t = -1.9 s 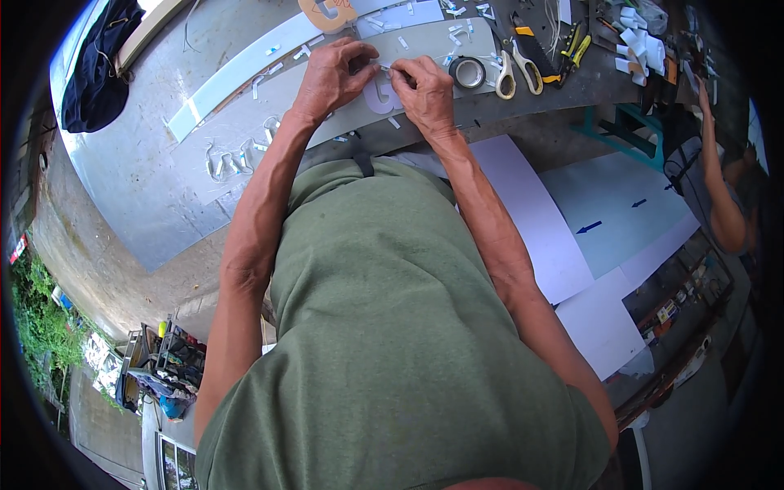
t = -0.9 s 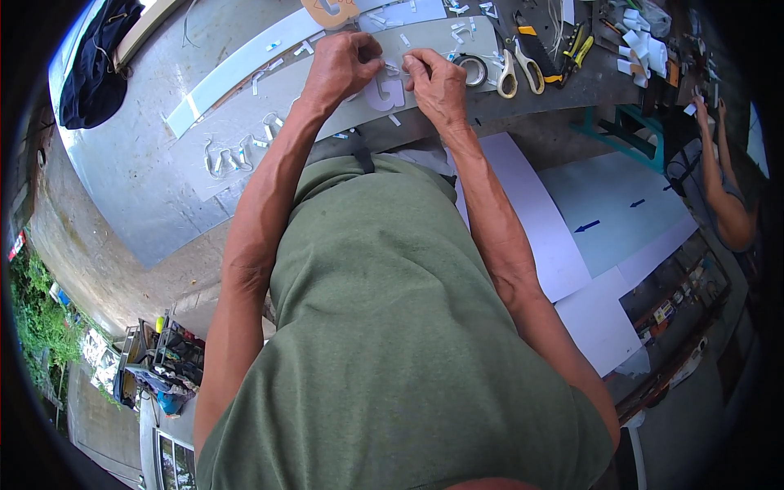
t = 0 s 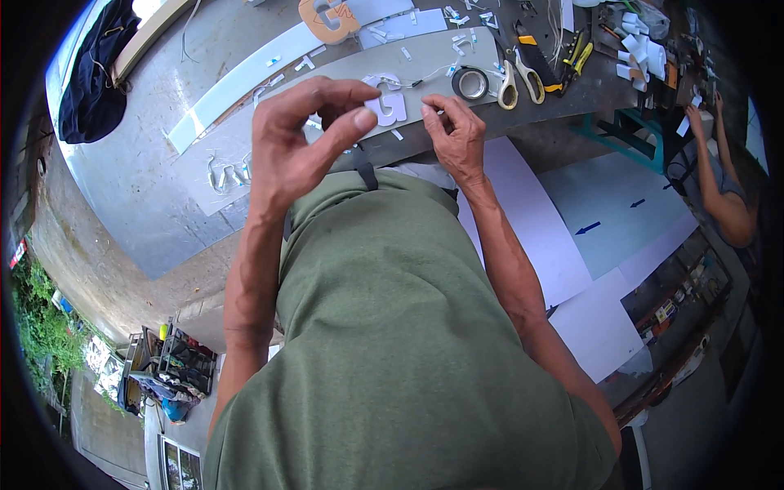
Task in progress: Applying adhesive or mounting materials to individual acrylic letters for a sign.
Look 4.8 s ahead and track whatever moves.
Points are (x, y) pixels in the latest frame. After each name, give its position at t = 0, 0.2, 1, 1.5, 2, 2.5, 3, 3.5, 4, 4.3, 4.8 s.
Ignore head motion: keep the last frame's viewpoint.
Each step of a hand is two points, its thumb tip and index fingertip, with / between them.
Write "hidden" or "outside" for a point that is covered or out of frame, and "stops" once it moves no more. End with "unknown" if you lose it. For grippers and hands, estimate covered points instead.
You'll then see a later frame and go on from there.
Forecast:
string of wired white LED modules: (314, 124) (314, 124) (314, 124) (314, 124) (314, 124) (314, 124) (314, 124) (278, 140) stops
left hand: (370, 126)/(368, 90) (310, 477)/outside outside (357, 263)/(370, 234) (272, 455)/(328, 433) outside (356, 111)/(344, 95) (363, 111)/(345, 98) (374, 109)/(354, 104) (375, 109)/(357, 107) (374, 112)/(357, 112)
right hand: (426, 107)/(427, 101) (407, 136)/(409, 128) (401, 124)/(409, 117) (402, 122)/(410, 115) (401, 133)/(404, 130) (400, 132)/(403, 127) (393, 112)/(396, 107) (389, 106)/(385, 97) (367, 95)/(371, 101) (366, 95)/(369, 101) (373, 97)/(369, 101)

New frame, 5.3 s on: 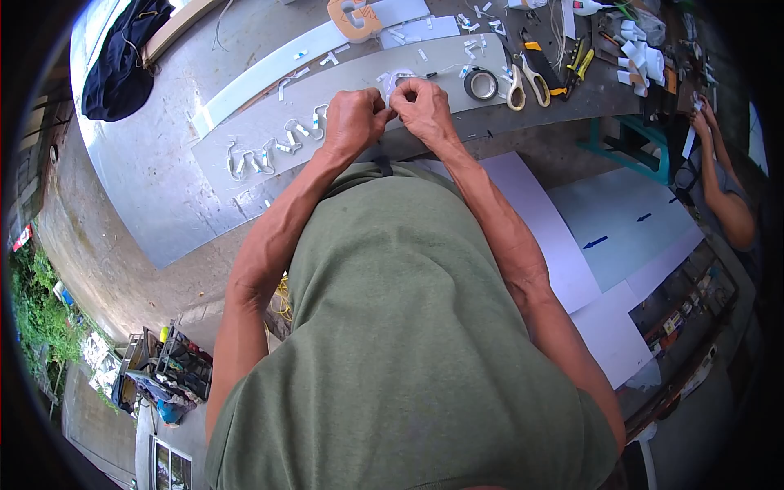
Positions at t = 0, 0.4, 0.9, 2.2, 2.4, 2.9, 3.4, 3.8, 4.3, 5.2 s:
white acrylic letter G: (399, 86) (399, 86) (399, 86) (425, 94) (426, 93) (442, 82) (445, 84) (436, 81) (438, 83) (427, 88)
string of wired white LED modules: (303, 130) (303, 131) (303, 130) (300, 137) (300, 139) (309, 134) (309, 134) (299, 141) (295, 146) (298, 139)
left hand: (392, 112)/(377, 109) (395, 112)/(383, 113) (397, 107)/(393, 113) (395, 107)/(401, 79) (400, 108)/(395, 85) (395, 105)/(401, 66) (390, 105)/(395, 71) (390, 103)/(393, 67) (388, 104)/(387, 72) (388, 106)/(393, 82)
right hand: (390, 97)/(393, 100) (453, 67)/(454, 73) (391, 122)/(401, 108) (414, 109)/(412, 114) (416, 104)/(413, 111) (409, 97)/(410, 100) (400, 97)/(403, 97) (401, 96)/(402, 95) (399, 94)/(400, 92) (410, 93)/(410, 100)

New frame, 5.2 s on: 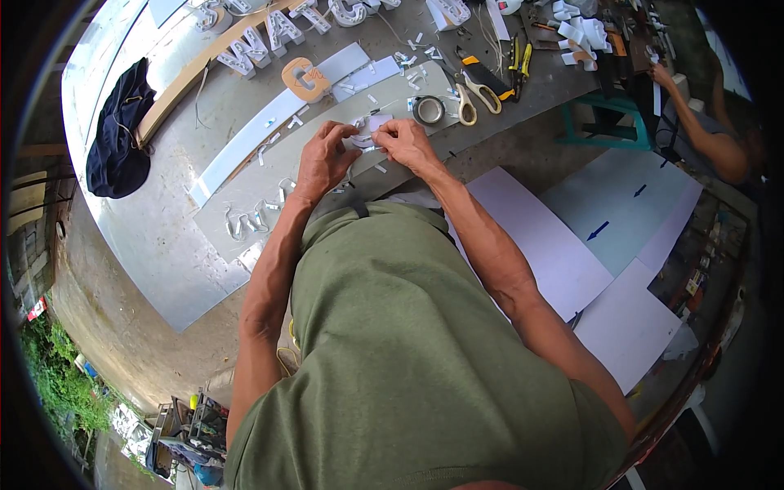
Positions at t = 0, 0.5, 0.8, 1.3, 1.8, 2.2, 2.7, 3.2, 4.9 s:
string of wired white LED modules: (279, 196) (270, 206) (266, 208) (267, 210) (263, 211) (269, 207) stops
right hand: (374, 135)/(376, 142) (371, 138)/(376, 143) (367, 138)/(371, 143) (363, 143)/(366, 141) (365, 150)/(369, 136) (372, 149)/(374, 142) (373, 144)/(375, 140) (371, 143)/(374, 141) (379, 144)/(383, 137)

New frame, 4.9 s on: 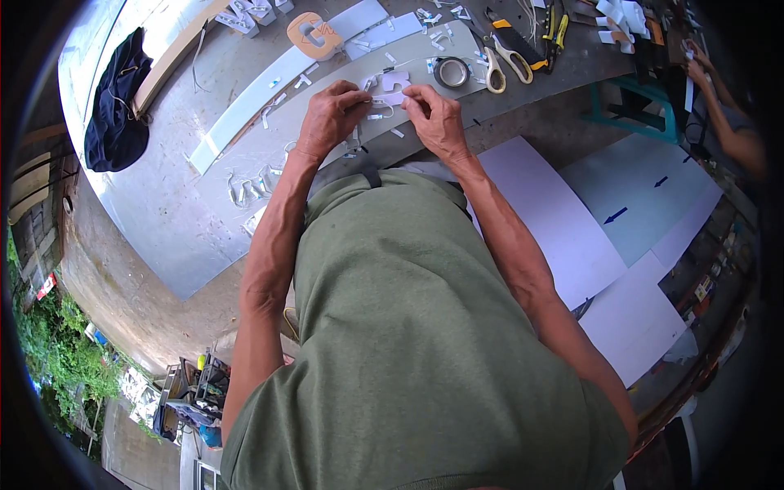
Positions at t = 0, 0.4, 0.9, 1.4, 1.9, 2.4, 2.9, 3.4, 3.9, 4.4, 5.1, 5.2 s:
string of wired white LED modules: (277, 171) (277, 172) (276, 171) (277, 171) (278, 171) (280, 171) (287, 158) stops
left hand: (367, 106)/(368, 97) (367, 106)/(369, 97) (367, 106)/(369, 97) (367, 106)/(370, 96) (367, 105)/(370, 95) (367, 105)/(359, 74) (368, 101)/(359, 73) (360, 129)/(357, 114) (378, 140)/(378, 131) (387, 132)/(385, 123) (381, 133)/(383, 129) (381, 135)/(382, 130)
right hand: (395, 106)/(400, 99) (381, 120)/(377, 121) (402, 100)/(401, 94) (388, 101)/(388, 96) (383, 101)/(390, 98) (381, 99)/(390, 98) (387, 93)/(394, 91) (384, 134)/(382, 136) (386, 118)/(384, 123) (396, 112)/(392, 122) stops

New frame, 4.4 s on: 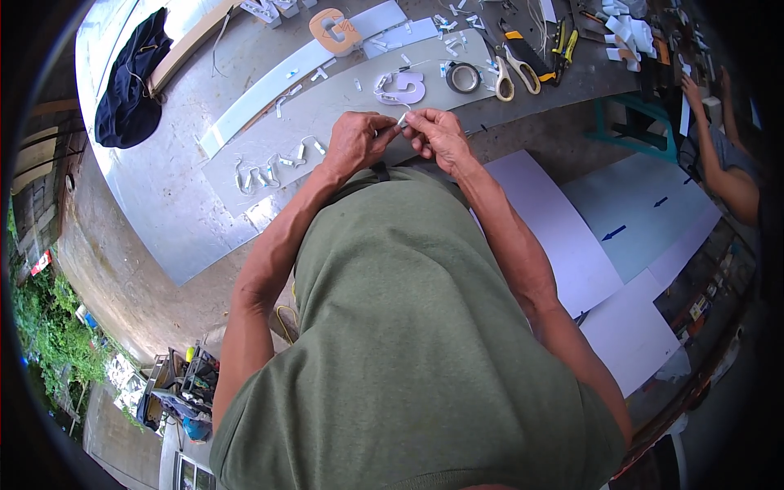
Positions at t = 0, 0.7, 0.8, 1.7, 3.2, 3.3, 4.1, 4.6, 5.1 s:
string of wired white LED modules: (303, 151) (302, 150) (302, 151) (312, 145) (316, 146) (316, 146) (378, 142) (387, 134) (385, 134)
left hand: (398, 132)/(396, 123) (391, 132)/(393, 128) (391, 134)/(392, 129) (392, 134)/(388, 135) (402, 110)/(401, 123) (399, 107)/(403, 118) (390, 96)/(398, 84) (376, 98)/(390, 88) (393, 113)/(393, 89)
right hand: (407, 113)/(403, 123) (406, 118)/(404, 122) (406, 118)/(404, 122) (402, 116)/(403, 122) (391, 127)/(414, 112) (392, 125)/(414, 111) (435, 95)/(437, 99) (423, 102)/(424, 104) (415, 99)/(416, 98)

